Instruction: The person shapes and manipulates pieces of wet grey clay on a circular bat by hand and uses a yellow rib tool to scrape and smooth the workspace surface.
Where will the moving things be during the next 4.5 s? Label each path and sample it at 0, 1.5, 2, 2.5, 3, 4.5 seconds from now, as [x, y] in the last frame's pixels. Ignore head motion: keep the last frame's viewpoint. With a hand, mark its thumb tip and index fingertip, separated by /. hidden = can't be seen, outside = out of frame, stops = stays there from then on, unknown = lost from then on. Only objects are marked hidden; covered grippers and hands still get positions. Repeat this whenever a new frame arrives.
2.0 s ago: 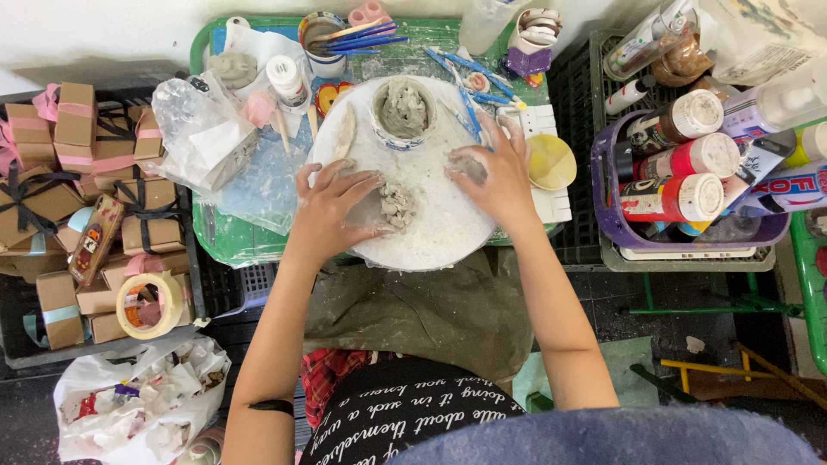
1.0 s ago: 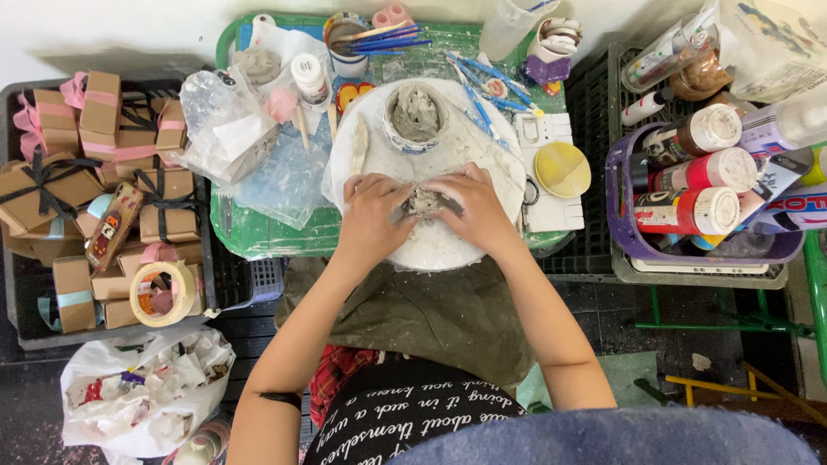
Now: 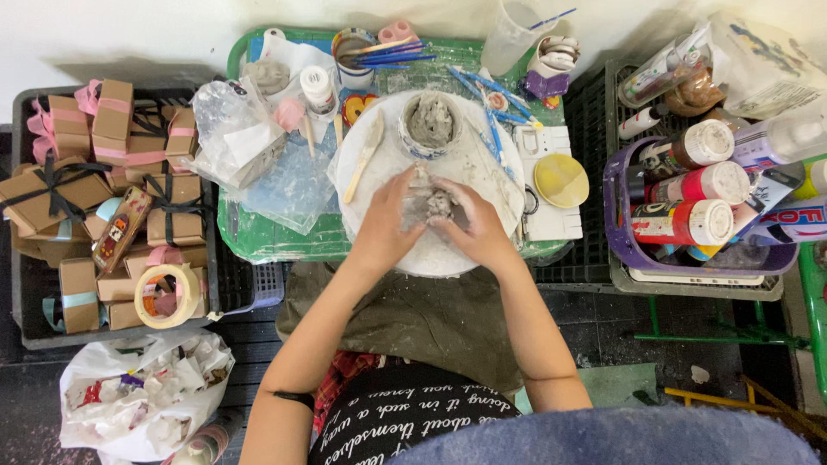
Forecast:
lump of wet grey clay: [438, 207] [485, 197] [447, 195] [472, 197] [451, 189] [420, 207]
left hand: [426, 225]/[412, 165] [435, 236]/[436, 213] [441, 222]/[434, 170] [446, 227]/[427, 182] [402, 207]/[398, 175] [425, 227]/[416, 184]
right hand: [435, 222]/[438, 182] [515, 171]/[487, 155] [451, 206]/[448, 173] [484, 183]/[464, 198] [460, 194]/[458, 169] [560, 188]/[573, 172]

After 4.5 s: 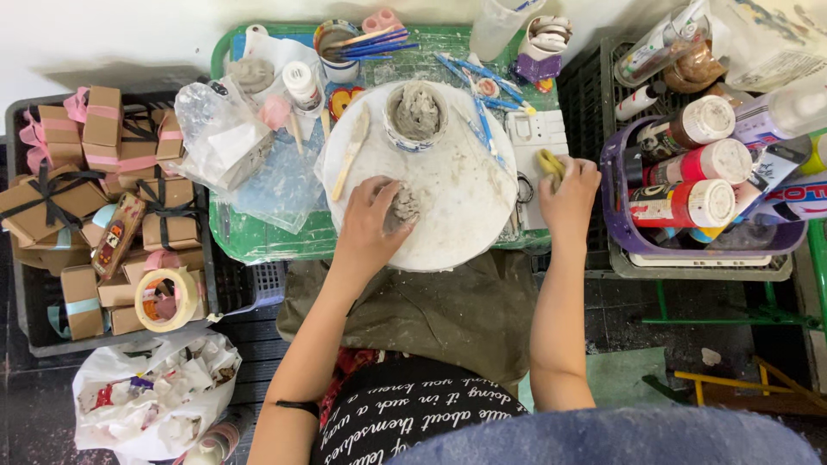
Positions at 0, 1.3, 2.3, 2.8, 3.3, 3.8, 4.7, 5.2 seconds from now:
lump of wet grey clay: [403, 205] [347, 197] [343, 186] [353, 190] [359, 198] [361, 205] [331, 213] [338, 212]
round yellow sponge: [550, 164] [389, 241] [412, 242] [438, 181] [479, 199] [411, 225] [356, 171] [393, 191]
left hand: [410, 225]/[397, 182] [344, 208]/[342, 183] [338, 193]/[343, 172] [350, 202]/[350, 176] [355, 209]/[354, 181] [357, 214]/[355, 191] [311, 217]/[327, 197] [328, 220]/[331, 197]
right hand: [550, 178]/[562, 161] [408, 247]/[391, 233] [439, 256]/[416, 239] [454, 204]/[440, 183] [485, 216]/[479, 195] [420, 237]/[415, 216] [378, 197]/[361, 173] [420, 207]/[402, 192]

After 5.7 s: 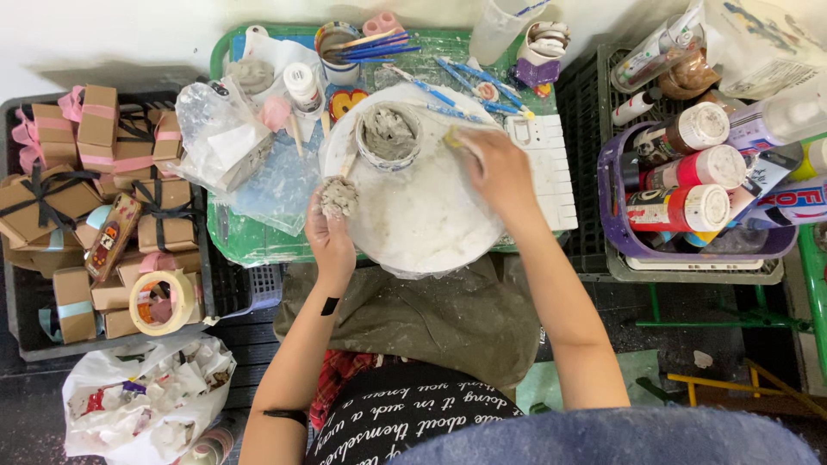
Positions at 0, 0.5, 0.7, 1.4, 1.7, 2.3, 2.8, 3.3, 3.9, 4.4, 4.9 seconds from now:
lump of wet grey clay: [339, 196] [343, 185] [348, 185] [384, 191] [397, 195] [420, 196] [418, 194] [426, 195] [419, 185] [416, 180] [401, 187]
round yellow sponge: [454, 139] [451, 171] [421, 194] [462, 196] [469, 192] [445, 203] [465, 195] [464, 209] [487, 182] outside [532, 39]
left hand: [336, 207]/[328, 181] [347, 196]/[336, 169] [354, 196]/[337, 168] [396, 205]/[382, 169] [415, 213]/[395, 174] [429, 209]/[414, 180] [434, 220]/[411, 175] [464, 225]/[435, 170] [422, 201]/[421, 171] [419, 198]/[418, 163] [412, 202]/[404, 165]
right hand: [465, 152]/[453, 136] [470, 185]/[453, 170] [442, 201]/[421, 193] [479, 179]/[464, 171] [475, 195]/[477, 173] [459, 225]/[457, 211] [473, 196]/[476, 180] [485, 196]/[468, 180] [510, 170]/[492, 159] outside [531, 48]/[548, 21]

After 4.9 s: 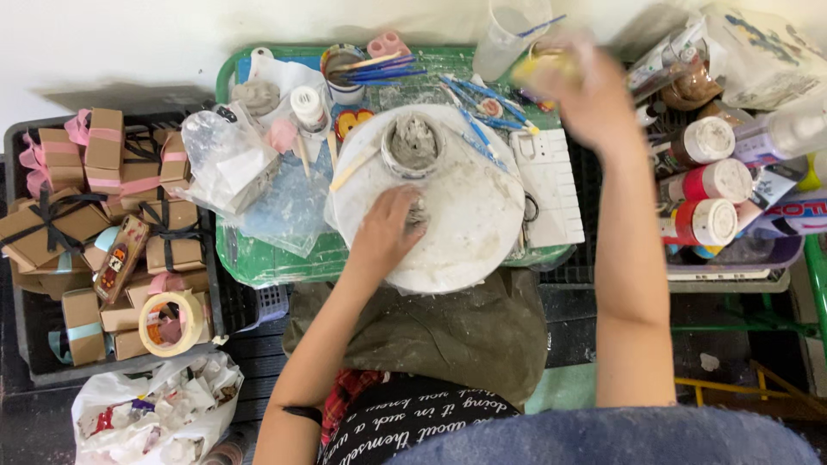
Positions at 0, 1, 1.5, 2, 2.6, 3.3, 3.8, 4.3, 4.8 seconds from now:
lump of wet grey clay: [413, 213] [397, 230] [375, 228] [374, 224] [369, 225] [448, 237] [430, 235] stops
round yellow sponge: [543, 68] [462, 206] [451, 221] [457, 237] [438, 266] [504, 216] [460, 226] [464, 218] [468, 209]
left hand: [424, 228]/[417, 193] [411, 242]/[390, 214] [389, 236]/[366, 211] [388, 233]/[364, 209] [383, 234]/[357, 215] [461, 259]/[451, 215] [438, 260]/[423, 216] [436, 258]/[416, 215] [444, 263]/[431, 214]
right hand: [542, 77]/[558, 51] [452, 211]/[462, 181] [463, 241]/[451, 214] [468, 261]/[462, 228] [450, 291]/[424, 273] [547, 214]/[503, 188] [461, 219]/[459, 203] [418, 210]/[430, 206] [465, 199]/[460, 186]

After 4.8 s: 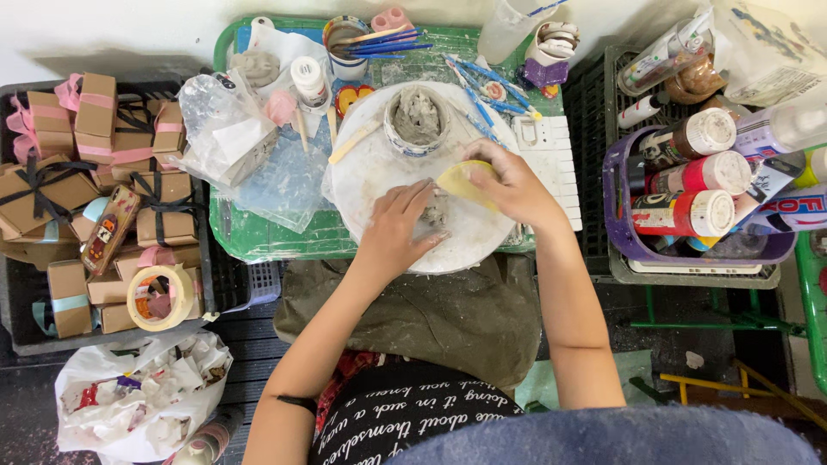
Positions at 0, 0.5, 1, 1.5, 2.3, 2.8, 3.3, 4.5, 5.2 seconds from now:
round yellow sponge: [468, 181] [527, 153] outside [569, 57] [562, 146] [549, 171] stops
left hand: [441, 239]/[430, 187] [442, 231]/[431, 192] [443, 229]/[433, 188] [440, 225]/[431, 182] [440, 238]/[426, 175] [431, 241]/[421, 193] [421, 232]/[423, 201] [412, 228]/[418, 200] [419, 224]/[418, 193]
right hand: [465, 172]/[460, 159] [532, 148]/[528, 129] outside outside [553, 145]/[562, 130] [441, 235]/[443, 191] [436, 225]/[436, 194] [434, 231]/[431, 193] [445, 209]/[428, 188]

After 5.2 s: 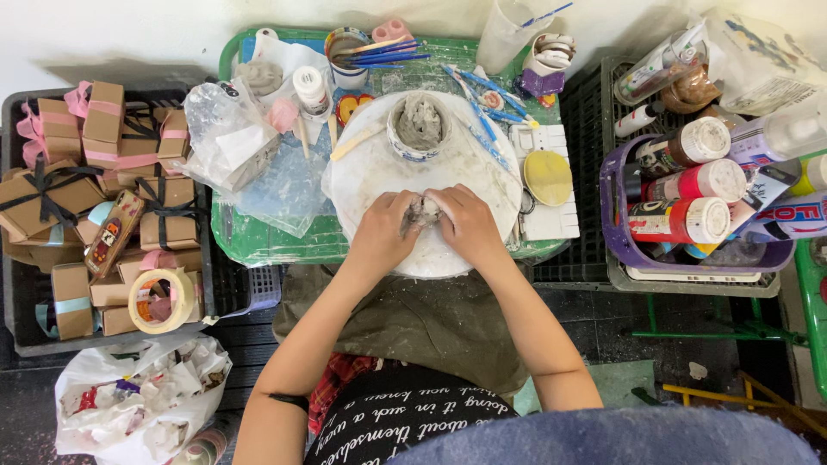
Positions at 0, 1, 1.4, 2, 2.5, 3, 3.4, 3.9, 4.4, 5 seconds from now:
lump of wet grey clay: [425, 209] [445, 200] [438, 213] [450, 218] [433, 235] [402, 239] [463, 218] [444, 219] [423, 239] [442, 219]
left hand: [419, 228]/[418, 198] [435, 227]/[428, 185] [439, 224]/[431, 194] [432, 247]/[430, 210] [419, 238]/[421, 221] [362, 226]/[362, 203] [392, 230]/[395, 211] [421, 246]/[417, 228] [376, 236]/[379, 214] [411, 242]/[412, 218]
right hand: [445, 214]/[429, 193] [451, 214]/[449, 187] [456, 220]/[444, 199] [460, 232]/[451, 198] [428, 246]/[439, 198] [396, 259]/[395, 239] [460, 213]/[460, 222] [439, 225]/[445, 185] [408, 236]/[426, 235] [437, 218]/[441, 208]

